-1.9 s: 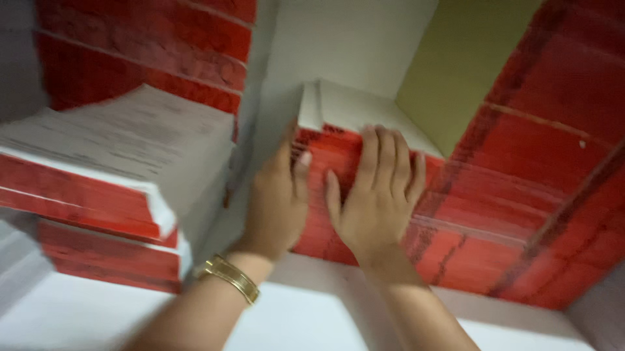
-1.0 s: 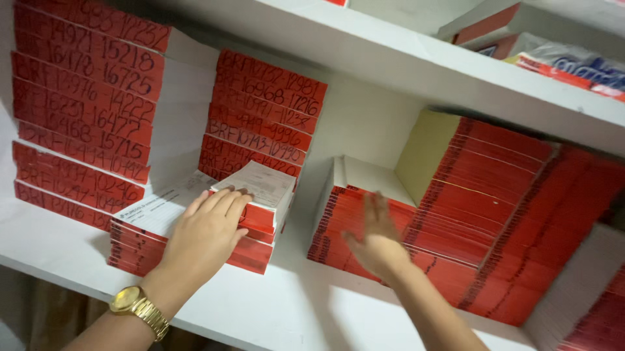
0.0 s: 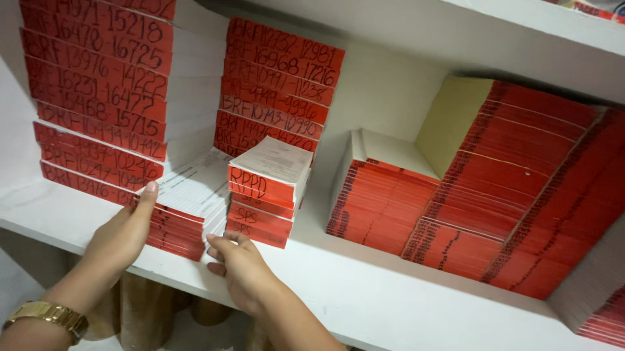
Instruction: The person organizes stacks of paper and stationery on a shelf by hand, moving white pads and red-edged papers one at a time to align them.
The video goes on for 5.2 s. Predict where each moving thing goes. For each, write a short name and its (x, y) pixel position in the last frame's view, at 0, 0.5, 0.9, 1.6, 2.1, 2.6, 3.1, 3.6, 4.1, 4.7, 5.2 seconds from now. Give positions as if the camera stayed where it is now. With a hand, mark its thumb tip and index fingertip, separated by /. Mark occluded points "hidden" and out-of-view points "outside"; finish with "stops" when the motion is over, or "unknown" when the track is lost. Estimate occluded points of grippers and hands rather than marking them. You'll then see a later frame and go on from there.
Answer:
stack of red-edged form pads: (184, 210) (189, 211) (185, 225) (172, 237) (221, 273) (358, 311) (439, 313) (419, 307) (416, 325) stops
printed form pad with red binding: hidden hidden hidden hidden hidden hidden hidden (448, 288) (390, 244) (402, 161) (402, 152)
left hand: (151, 181)/(147, 212) (145, 187)/(148, 235) (143, 221)/(134, 257) (189, 267)/(160, 273) (196, 334)/(200, 334) (353, 334)/(341, 320) (476, 329)/(441, 340) (440, 307)/(418, 292) (387, 277)/(375, 227) (381, 162)/(377, 161) (397, 160)/(386, 156)
right hand: (209, 235)/(219, 236) (224, 247)/(221, 249) (226, 266)/(226, 268) (227, 261)/(203, 279) (268, 297)/(265, 306) outside (533, 350)/outside outside/(494, 309) (420, 316)/(395, 262) (423, 191)/(401, 166) (413, 171)/(412, 172)

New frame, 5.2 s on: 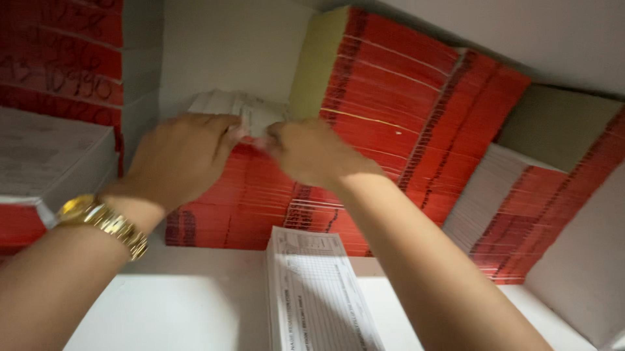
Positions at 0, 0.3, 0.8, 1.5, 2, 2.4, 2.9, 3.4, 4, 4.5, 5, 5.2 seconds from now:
printed form pad with red binding: (256, 117) (254, 112) (269, 117) (269, 117) (269, 117) hidden hidden hidden hidden hidden hidden hidden
printed form pad with red binding: (320, 294) (320, 294) (320, 294) (280, 290) (192, 240) (253, 136) (260, 113) (258, 112) (277, 128) (277, 128) hidden hidden
white pad with red binding: hidden hidden hidden outside outside outside outside outside outside outside (216, 202) (262, 120)
left hand: (242, 130)/(233, 125) (225, 121)/(219, 106) (237, 138)/(214, 102) (273, 264)/(237, 262) (150, 220)/(126, 194) (223, 115)/(219, 117) (228, 140)/(228, 115) (230, 142)/(238, 122) (264, 249)/(233, 228) (234, 258)/(216, 235) (192, 128)/(176, 113) (222, 109)/(218, 115)
right hand: (268, 144)/(273, 145) (281, 151)/(275, 148) (305, 242)/(304, 221) (275, 315)/(282, 276) outside/(198, 283) (295, 185)/(270, 156) (278, 155)/(282, 123) (282, 172)/(286, 115) (295, 318)/(311, 293) (241, 315)/(257, 255) (305, 210)/(251, 167) (310, 163)/(277, 133)

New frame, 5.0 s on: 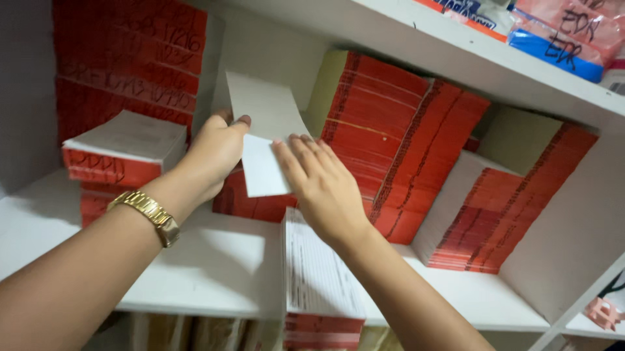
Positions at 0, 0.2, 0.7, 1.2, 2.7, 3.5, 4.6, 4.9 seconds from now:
white pad with red binding: (268, 135) (282, 118) (282, 114) (278, 113) (295, 119) (291, 113) (286, 115) (290, 118)
white form pad with red binding: (320, 268) (320, 268) (320, 268) (320, 268) (338, 169) (383, 96) (284, 133) hidden
left hand: (246, 122)/(235, 115) (259, 114)/(255, 119) (258, 136)/(258, 111) (261, 141)/(265, 114) (265, 163)/(270, 132) (287, 107)/(283, 108) (268, 115)/(273, 112) (264, 120)/(275, 111)
right hand: (302, 169)/(275, 142) (309, 149)/(290, 130) (288, 143)/(290, 127) (280, 130)/(284, 122) (406, 161)/(395, 163) (422, 101)/(428, 119) (289, 131)/(293, 114) (297, 138)/(294, 128)

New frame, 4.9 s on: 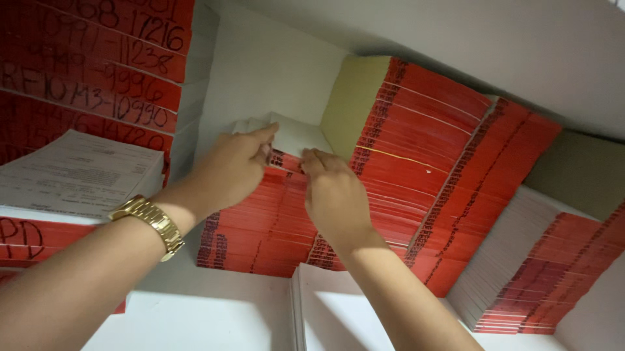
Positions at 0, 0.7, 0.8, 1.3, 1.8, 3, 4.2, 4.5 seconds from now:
white pad with red binding: (337, 310) (337, 310) (337, 310) (337, 310) (281, 301) (299, 147) (289, 139) (287, 137)
left hand: (265, 146)/(279, 132) (266, 149)/(271, 125) (260, 154)/(261, 118) (302, 301)/(281, 287) (272, 299)/(247, 280) (238, 210)/(246, 196) (247, 235)/(250, 223) (246, 234)/(250, 222)
right hand: (308, 170)/(304, 154) (316, 184)/(306, 150) (324, 209)/(314, 166) (355, 335)/(356, 326) (290, 331)/(288, 313) (323, 182)/(311, 161) (258, 189)/(264, 154) (266, 174)/(275, 141)

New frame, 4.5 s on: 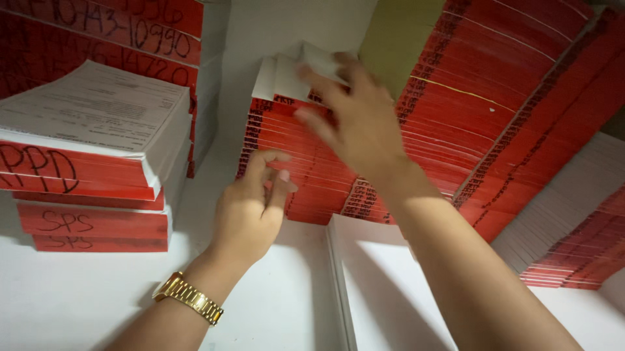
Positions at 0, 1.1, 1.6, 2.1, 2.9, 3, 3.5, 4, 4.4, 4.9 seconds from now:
white pad with red binding: (324, 68) (362, 78) (362, 78) (362, 78) hidden hidden hidden hidden hidden hidden
white pad with red binding: (389, 283) (389, 283) (373, 309) (364, 303) (357, 87) (357, 68) (342, 70) (337, 62) (337, 63) (350, 69)
left hand: (283, 175)/(285, 163) (333, 233)/(303, 245) (350, 271)/(321, 272) (336, 279)/(313, 271) (304, 79)/(308, 81) (324, 64)/(314, 68) (298, 80)/(300, 86) (304, 107)/(309, 87) stops
right hand: (303, 110)/(313, 71) (390, 287)/(390, 263) (370, 294)/(374, 255) (353, 278)/(353, 248) (418, 216)/(404, 165) (430, 164)/(402, 127) (362, 118)/(361, 86) (350, 113)/(353, 84) (369, 116)/(369, 56) (403, 164)/(398, 114)

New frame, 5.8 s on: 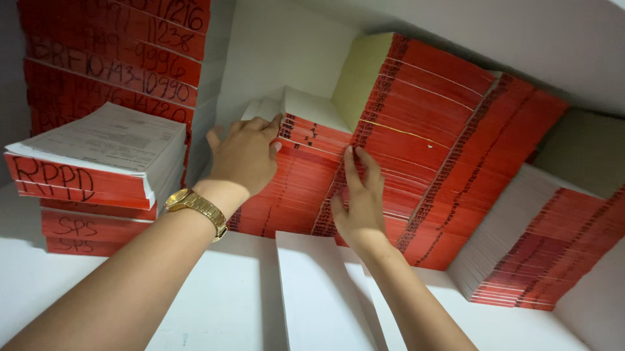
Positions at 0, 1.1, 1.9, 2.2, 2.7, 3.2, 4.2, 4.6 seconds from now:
left hand: (272, 146)/(280, 130) (274, 150)/(275, 122) (276, 144)/(274, 127) (278, 144)/(275, 130) (287, 153)/(276, 115) (290, 151)/(276, 118) (275, 174)/(260, 143) (295, 275)/(272, 277)
right hand: (339, 197)/(348, 149) (335, 188)/(349, 143) (328, 192)/(344, 141) (323, 192)/(335, 139) (327, 192)/(345, 137) (327, 189)/(337, 138) (328, 267)/(335, 256) (315, 303)/(315, 280)

